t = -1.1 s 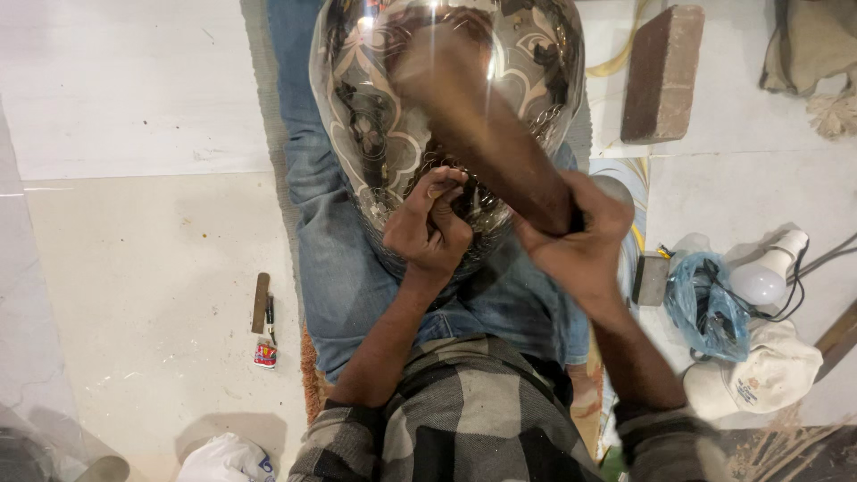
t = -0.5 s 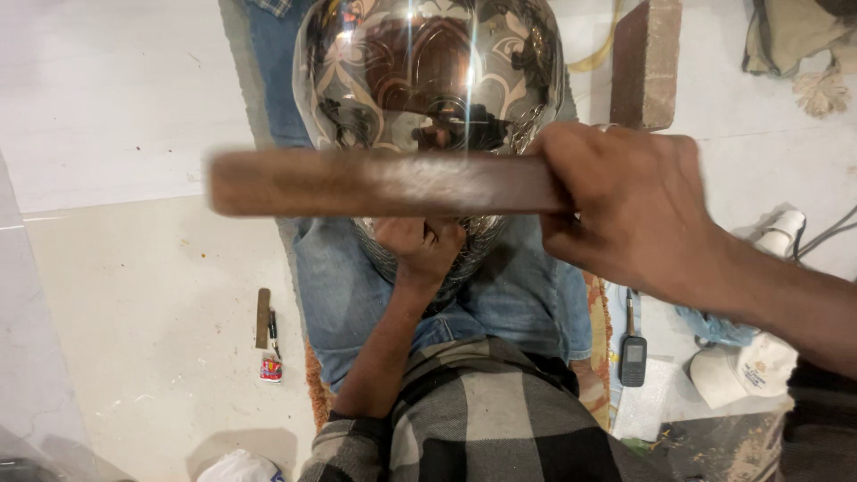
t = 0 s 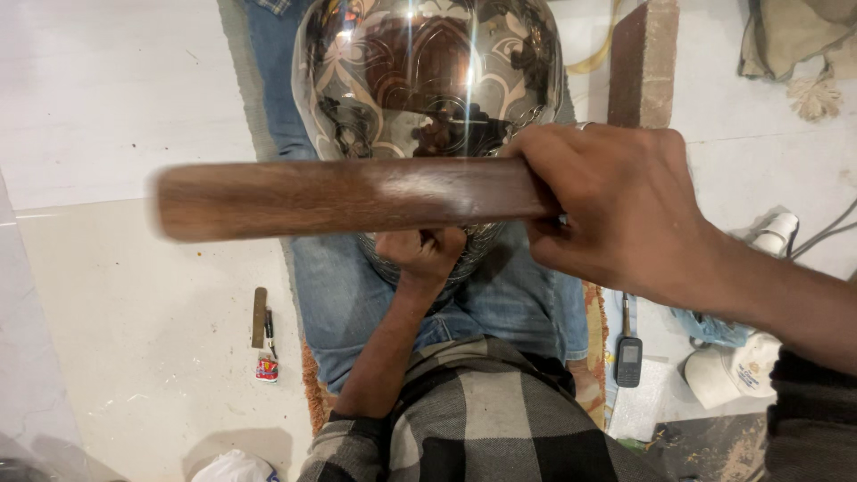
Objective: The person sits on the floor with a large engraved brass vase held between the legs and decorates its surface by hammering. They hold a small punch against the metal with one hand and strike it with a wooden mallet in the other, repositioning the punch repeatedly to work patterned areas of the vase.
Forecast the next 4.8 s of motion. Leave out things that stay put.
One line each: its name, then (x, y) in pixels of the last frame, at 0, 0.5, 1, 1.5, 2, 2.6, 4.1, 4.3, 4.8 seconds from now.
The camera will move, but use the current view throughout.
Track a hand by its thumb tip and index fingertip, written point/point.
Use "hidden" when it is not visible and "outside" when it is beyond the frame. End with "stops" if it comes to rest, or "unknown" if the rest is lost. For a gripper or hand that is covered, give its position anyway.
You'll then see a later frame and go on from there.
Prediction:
flat wooden mallet: (408, 194) (428, 225) (496, 162) (570, 209) (582, 178) (640, 286) (499, 193) (515, 197) (480, 200)
small metal punch: hidden hidden hidden (509, 203) (495, 188) (510, 223) hidden hidden hidden
left hand: (441, 205)/(439, 214) (476, 217)/(450, 184) (436, 206)/(457, 188) (456, 196)/(507, 192) (441, 203)/(486, 183) (470, 207)/(513, 215) (433, 206)/(441, 205) (442, 209)/(442, 186) (441, 215)/(441, 210)
right hand: (535, 204)/(529, 172) (503, 208)/(515, 190) (587, 230)/(588, 191) (543, 259)/(558, 252) (562, 238)/(576, 226) (536, 267)/(555, 259) (564, 195)/(554, 170) (573, 210)/(570, 182) (543, 201)/(534, 178)

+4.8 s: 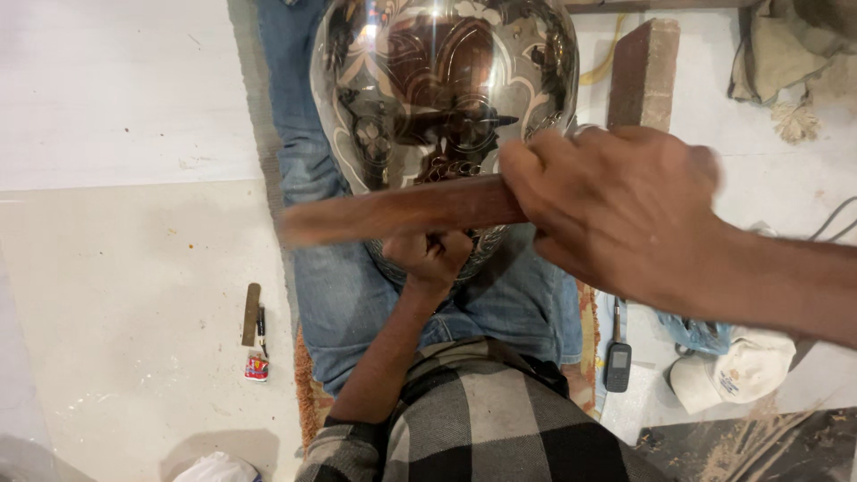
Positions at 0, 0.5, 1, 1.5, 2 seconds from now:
flat wooden mallet: (489, 202) (525, 219) (524, 226) (616, 228) (556, 238)
small metal punch: hidden hidden (484, 192) (489, 201) (494, 163)
left hand: (444, 217)/(443, 211) (460, 218)/(459, 203) (446, 202)/(481, 176) (452, 194)/(487, 187) (469, 175)/(504, 154)
right hand: (551, 206)/(545, 182) (567, 218)/(572, 196) (493, 283)/(507, 269) (547, 270)/(561, 264) (508, 287)/(521, 276)

